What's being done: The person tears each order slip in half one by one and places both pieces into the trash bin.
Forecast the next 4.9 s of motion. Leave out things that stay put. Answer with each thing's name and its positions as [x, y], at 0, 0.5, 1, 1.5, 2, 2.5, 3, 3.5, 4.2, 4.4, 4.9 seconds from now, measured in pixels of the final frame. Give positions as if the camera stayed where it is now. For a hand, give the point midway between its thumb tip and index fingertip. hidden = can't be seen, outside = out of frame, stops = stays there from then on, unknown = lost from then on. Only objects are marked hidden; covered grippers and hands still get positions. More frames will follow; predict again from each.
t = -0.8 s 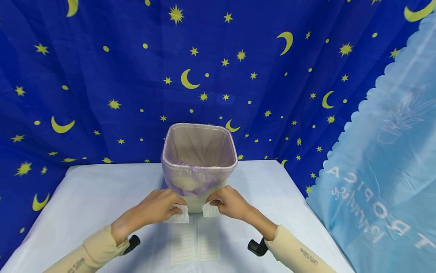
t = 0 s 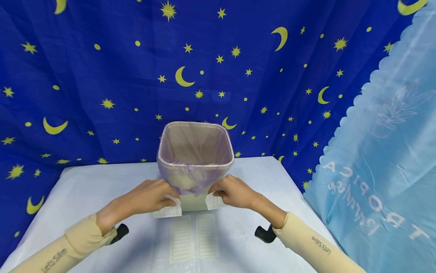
torn half of white order slip: [168, 209] [178, 200] [179, 187] [183, 158] [183, 142] [182, 147] [182, 154] [181, 157] hidden hidden hidden
torn half of white order slip: [215, 202] [214, 191] [209, 180] [211, 158] [212, 144] [205, 148] [203, 153] [204, 155] hidden hidden hidden
left hand: [177, 204] [186, 195] [186, 180] [184, 150] [180, 134] [187, 140] [187, 146] [185, 150] [184, 147] [183, 148] [172, 159]
right hand: [212, 194] [209, 183] [206, 172] [207, 150] [207, 136] [200, 139] [199, 144] [201, 149] [198, 150] [196, 151] [193, 167]

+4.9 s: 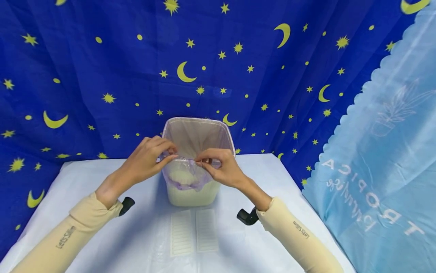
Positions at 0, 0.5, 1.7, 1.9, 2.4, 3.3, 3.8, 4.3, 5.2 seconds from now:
white lined order slip: [182, 232] [182, 232] [182, 232] [182, 232] [182, 232] [175, 238] stops
left hand: [175, 155] [166, 165] [171, 219] [173, 222] [174, 226] [169, 232] stops
right hand: [195, 163] [185, 181] [174, 202] [174, 205] [173, 213] [172, 226] [171, 226] [171, 228] [169, 226]

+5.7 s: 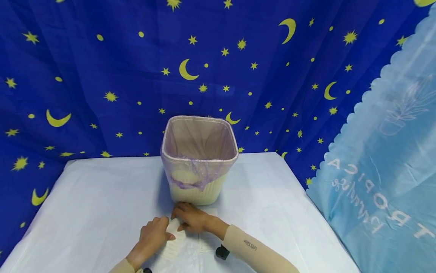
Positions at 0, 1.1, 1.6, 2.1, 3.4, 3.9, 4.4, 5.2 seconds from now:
white lined order slip: [174, 239] [181, 225] [185, 220] [187, 216] [196, 220] [191, 218] [193, 217] [195, 220]
left hand: [169, 235] [182, 218] [185, 215] [185, 209] [190, 215] [191, 215] [190, 212] [193, 213]
right hand: [172, 224] [184, 214] [188, 209] [192, 205] [195, 210] stops

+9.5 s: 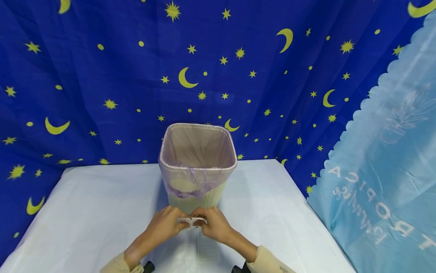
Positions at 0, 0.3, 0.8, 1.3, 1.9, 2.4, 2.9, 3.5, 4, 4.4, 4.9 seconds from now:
white lined order slip: [189, 221] [189, 221] [188, 219] [187, 219] [183, 217] [180, 209] [179, 191] [185, 157] [190, 144] [188, 148] [188, 153]
torn half of white order slip: hidden hidden [203, 211] [202, 216] [204, 212] [205, 204] [213, 187] [212, 156] [211, 142] [210, 148] [210, 156]
left hand: [188, 225] [189, 223] [190, 221] [191, 221] [187, 214] [180, 206] [177, 190] [184, 155] [186, 136] [185, 141] [185, 146]
right hand: [191, 222] [192, 221] [193, 218] [194, 218] [198, 212] [200, 200] [208, 185] [211, 149] [213, 134] [206, 140] [207, 147]

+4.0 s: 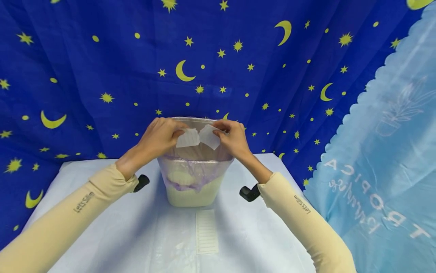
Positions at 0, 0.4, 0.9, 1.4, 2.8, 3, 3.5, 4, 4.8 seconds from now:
white lined order slip: [187, 138] [186, 142] [186, 147] [183, 152] hidden hidden hidden hidden hidden
torn half of white order slip: [209, 136] [207, 142] [208, 150] [207, 153] hidden hidden hidden hidden hidden
left hand: [183, 130] [183, 135] [183, 141] [184, 147] [189, 152] [188, 157] [186, 180] [194, 204] [202, 217]
right hand: [211, 129] [204, 134] [205, 141] [204, 147] [198, 159] [197, 171] [193, 189] [194, 196] [199, 213]

